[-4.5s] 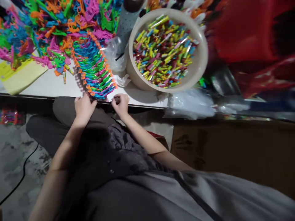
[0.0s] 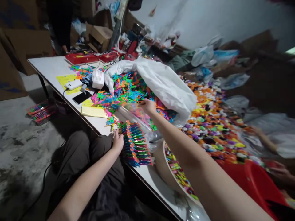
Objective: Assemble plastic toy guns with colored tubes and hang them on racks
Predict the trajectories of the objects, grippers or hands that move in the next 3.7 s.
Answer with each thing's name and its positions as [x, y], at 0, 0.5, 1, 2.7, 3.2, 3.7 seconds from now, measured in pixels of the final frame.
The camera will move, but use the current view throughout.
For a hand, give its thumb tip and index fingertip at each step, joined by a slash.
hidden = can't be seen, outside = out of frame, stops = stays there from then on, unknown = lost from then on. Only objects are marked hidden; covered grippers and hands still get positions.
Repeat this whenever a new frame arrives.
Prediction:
clear plastic bag: [134, 118] [145, 88] [149, 119] [139, 120] [159, 109] [144, 101]
left hand: [121, 134]/[118, 128] [120, 121]/[114, 115] [122, 113]/[119, 112] [100, 114]/[96, 113] [152, 141]/[145, 122] [139, 130]/[133, 128]
right hand: [138, 107]/[138, 107] [168, 78]/[165, 81] [186, 108]/[187, 115] [187, 142]/[181, 137] [139, 139]/[147, 144] [164, 105]/[154, 114]

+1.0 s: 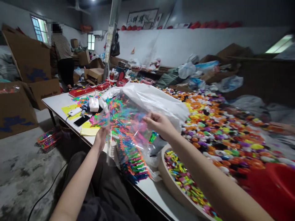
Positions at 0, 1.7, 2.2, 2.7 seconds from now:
clear plastic bag: [127, 129] [122, 131] [129, 120] [124, 117]
left hand: [107, 127]/[108, 127] [93, 130]/[90, 130] [126, 144]/[123, 131] [124, 140]/[120, 139]
right hand: [141, 117]/[150, 123] [160, 144]/[160, 142] [118, 144]/[125, 147] [143, 118]/[138, 126]

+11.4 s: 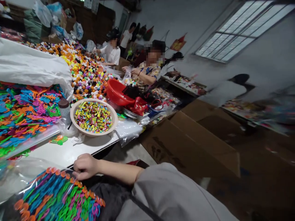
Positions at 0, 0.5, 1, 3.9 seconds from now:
stack of colorful plastic toy guns: [60, 198] [60, 198] [72, 206] outside
clear plastic bag: [51, 190] [51, 191] [60, 201] outside
right hand: [71, 177]/[78, 173] [73, 183]/[79, 175] [89, 193]/[93, 190] [66, 194]/[79, 187]

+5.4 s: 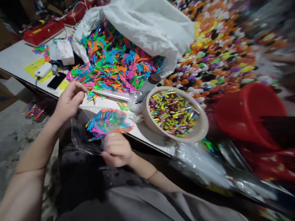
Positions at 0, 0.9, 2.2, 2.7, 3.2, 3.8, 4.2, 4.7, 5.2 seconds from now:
stack of colorful plastic toy guns: [108, 123] [116, 135] [102, 134] [100, 136] [106, 138] [101, 134] [103, 126] [113, 132] [105, 139]
clear plastic bag: [99, 128] [107, 134] [97, 132] [99, 135] [102, 137] [97, 135] [100, 126] [113, 132] [105, 139]
left hand: [86, 94]/[87, 94] [111, 137]/[111, 129] [71, 110]/[75, 124] [92, 119]/[90, 111] [102, 122]/[99, 123] [89, 134]/[87, 129] [80, 103]/[75, 100] [91, 126]/[88, 117] [84, 132]/[85, 135]
right hand: [100, 153]/[109, 158] [78, 165]/[80, 158] [108, 123]/[108, 123] [110, 122]/[109, 125] [113, 129]/[114, 125] [125, 120]/[125, 121] [129, 120]/[129, 121] [130, 123]/[130, 125] [129, 126]/[129, 125]

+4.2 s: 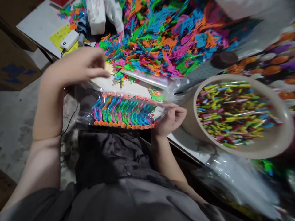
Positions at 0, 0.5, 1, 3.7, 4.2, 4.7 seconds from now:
stack of colorful plastic toy guns: [124, 112] [134, 120] [123, 126] hidden [64, 93] [64, 93]
clear plastic bag: [120, 111] [134, 120] [123, 126] hidden [64, 93] [64, 93]
left hand: [115, 80]/[105, 76] [125, 112]/[122, 100] [113, 116]/[112, 121] unknown
right hand: [170, 111]/[168, 113] [170, 115]/[169, 118] [171, 119]/[170, 118] [121, 94]/[119, 94] [124, 93]/[123, 90] [121, 91]/[121, 85]

